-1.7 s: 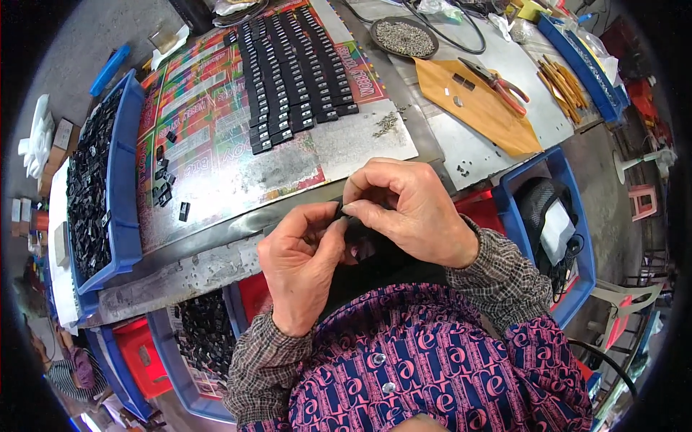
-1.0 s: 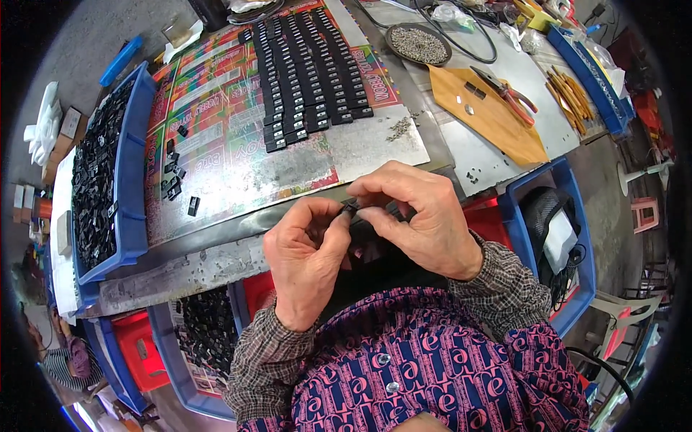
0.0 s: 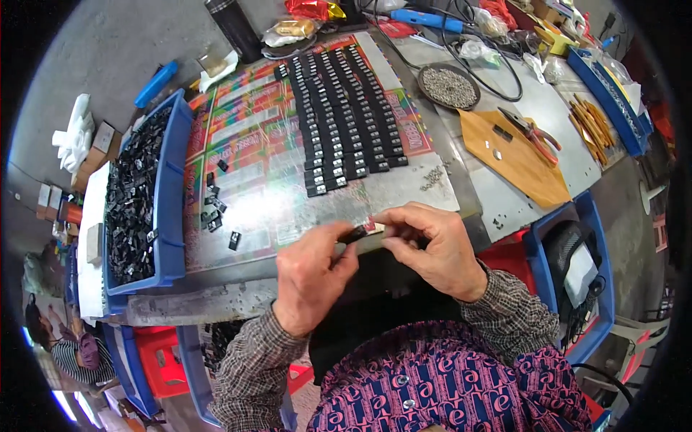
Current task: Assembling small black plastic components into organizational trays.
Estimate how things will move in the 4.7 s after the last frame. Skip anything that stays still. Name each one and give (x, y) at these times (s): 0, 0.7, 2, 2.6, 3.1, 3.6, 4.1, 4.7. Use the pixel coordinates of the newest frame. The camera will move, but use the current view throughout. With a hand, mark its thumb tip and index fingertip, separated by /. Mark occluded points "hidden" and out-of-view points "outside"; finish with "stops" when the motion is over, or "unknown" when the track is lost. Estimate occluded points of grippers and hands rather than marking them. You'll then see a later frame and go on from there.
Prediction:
small black plastic component: (356, 233) (277, 148) (278, 82) (283, 78) stops
small black plastic component: (235, 240) (235, 240) (235, 240) (235, 240) (232, 234) (245, 240) (300, 251) (352, 255)
left hand: (347, 246)/(345, 225) (276, 158)/(271, 148) (270, 86)/(271, 78) (212, 220)/(211, 215) (227, 241)/(227, 232) (239, 250)/(240, 241) (289, 263)/(290, 253) (344, 264)/(345, 251)
right hand: (389, 244)/(379, 222) (399, 237)/(391, 212) (399, 253)/(395, 225) (404, 237)/(395, 219) (404, 233)/(400, 219) (497, 149)/(494, 142) (489, 143)/(491, 138) (492, 137)/(495, 133)

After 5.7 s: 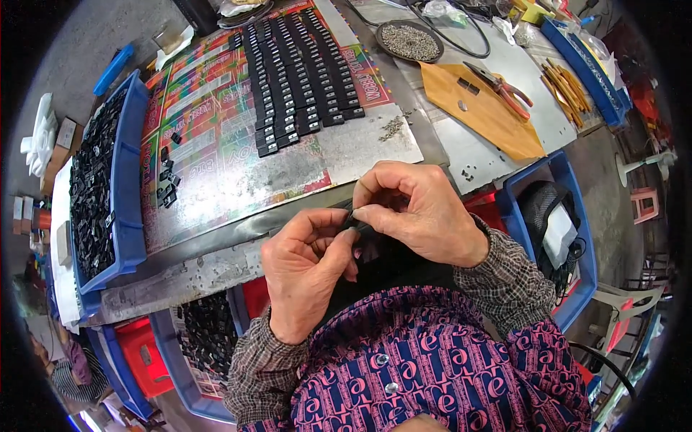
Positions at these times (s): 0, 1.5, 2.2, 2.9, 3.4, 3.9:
small black plastic component: (349, 219) (338, 215) (342, 217) (345, 217) (340, 221) (331, 211)
small silver metal clip: (353, 214) hidden hidden (346, 217) (342, 218) (335, 207)
left hand: (349, 231)/(346, 217) (336, 224)/(333, 216) (337, 223)/(339, 216) (341, 224)/(339, 216) (342, 237)/(328, 220) (327, 225)/(320, 203)
right hand: (363, 213)/(363, 209) (361, 222)/(353, 210) (358, 223)/(345, 203) (356, 214)/(347, 209) (353, 214)/(344, 208) (351, 202)/(342, 193)

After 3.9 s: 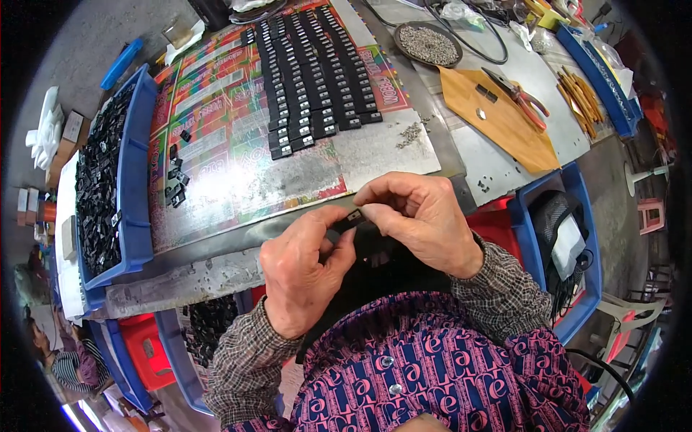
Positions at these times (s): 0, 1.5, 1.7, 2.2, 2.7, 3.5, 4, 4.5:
small black plastic component: (349, 220) (247, 50) stops
left hand: (343, 234)/(338, 211) (245, 54)/(242, 49) (234, 59)/(233, 54) (169, 181)/(169, 176) (192, 177)/(174, 184) (201, 204)/(198, 201) (200, 210)/(197, 203) (203, 209)/(201, 200)
right hand: (369, 211)/(360, 202) (385, 206)/(381, 195) (389, 206)/(384, 194) (391, 196)/(386, 190) (390, 190)/(384, 185) (484, 125)/(481, 121) (481, 112)/(483, 107) (479, 110)/(481, 109)

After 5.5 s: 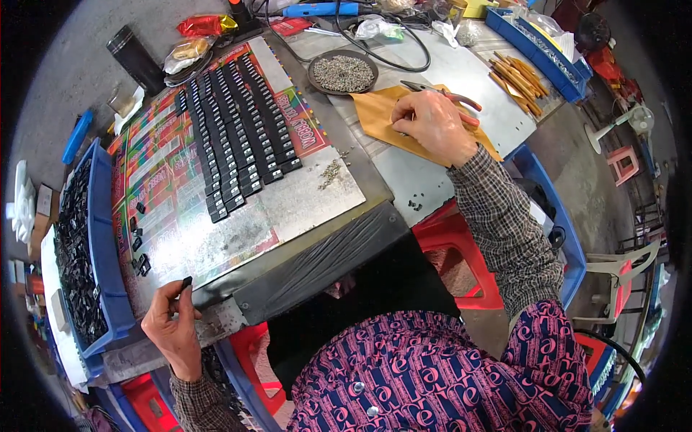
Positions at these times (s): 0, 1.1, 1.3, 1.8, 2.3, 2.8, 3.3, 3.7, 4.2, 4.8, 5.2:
small black plastic component: (186, 283) (304, 263) (310, 265) (306, 268) (307, 269) (301, 263) (297, 265) (302, 267) (289, 261) (191, 208) (186, 173)
small silver metal clip: hidden (333, 240) (317, 259) (309, 263) (306, 263) (304, 264) (301, 264) (298, 260) (295, 255) (198, 205) (193, 171)
left hand: (184, 291)/(183, 285) (301, 276)/(301, 260) (306, 277)/(305, 261) (310, 280)/(306, 264) (311, 279)/(307, 263) (304, 272)/(301, 261) (296, 270)/(296, 267) (298, 271)/(297, 267) (288, 276)/(279, 257) (196, 218)/(191, 207) (188, 180)/(183, 175)
right hand: (399, 124)/(402, 118) (337, 242)/(336, 235) (323, 260)/(324, 254) (315, 264)/(317, 258) (317, 262)/(320, 259) (319, 261)/(314, 254) (317, 263)/(305, 250) (315, 272)/(298, 257) (307, 262)/(294, 247) (307, 234)/(296, 220) (306, 242)/(295, 225)

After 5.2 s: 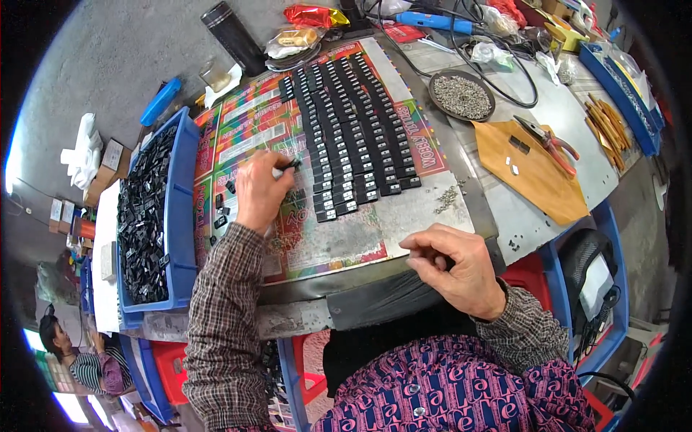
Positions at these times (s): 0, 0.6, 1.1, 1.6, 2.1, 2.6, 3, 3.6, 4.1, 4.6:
small black plastic component: (291, 165) (291, 105) stops
small black plastic component: hidden hidden hidden (223, 240) (221, 240) (223, 243) (227, 241) (263, 256) (319, 272) (384, 276)
small silver metal clip: (296, 163) (292, 105) hidden hidden hidden hidden hidden hidden hidden hidden
small silver metal clip: (508, 161) (508, 161) (508, 161) (508, 161) (508, 161) (508, 161) (508, 161) hidden hidden (487, 184)
left hand: (290, 171)/(284, 165) (285, 112)/(283, 107) (274, 115)/(270, 110) (212, 238)/(211, 232) (220, 243)/(215, 233) (222, 248)/(217, 242) (221, 246)/(217, 243) (259, 263)/(257, 258) (316, 279)/(314, 267) (381, 287)/(378, 273)
right hand: (413, 262)/(407, 245) (414, 272)/(407, 256) (413, 275)/(408, 259) (418, 262)/(411, 250) (418, 256)/(411, 246) (438, 248)/(438, 239) (520, 163)/(518, 156) (505, 155)/(510, 151) (507, 154)/(511, 153) (492, 187)/(494, 184)

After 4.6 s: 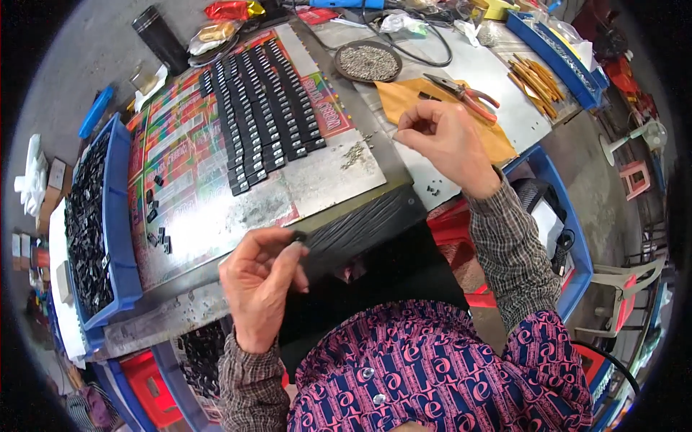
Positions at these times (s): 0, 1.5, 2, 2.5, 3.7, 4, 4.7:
small black plastic component: (298, 237) (316, 243) (307, 241) (305, 241) (309, 248) (305, 248) (220, 192)
small silver metal clip: (395, 135) (318, 241) (313, 240) (308, 239) (313, 243) (285, 227) (227, 189)
left hand: (294, 247)/(290, 234) (315, 251)/(314, 242) (307, 246)/(306, 241) (303, 245)/(302, 242) (309, 258)/(298, 242) (307, 256)/(299, 239) (227, 202)/(221, 192)
right hand: (399, 136)/(403, 134) (337, 241)/(329, 233) (332, 245)/(322, 235) (330, 242)/(318, 230) (319, 237)/(318, 237) (314, 235)/(315, 234) (324, 215)/(317, 212)

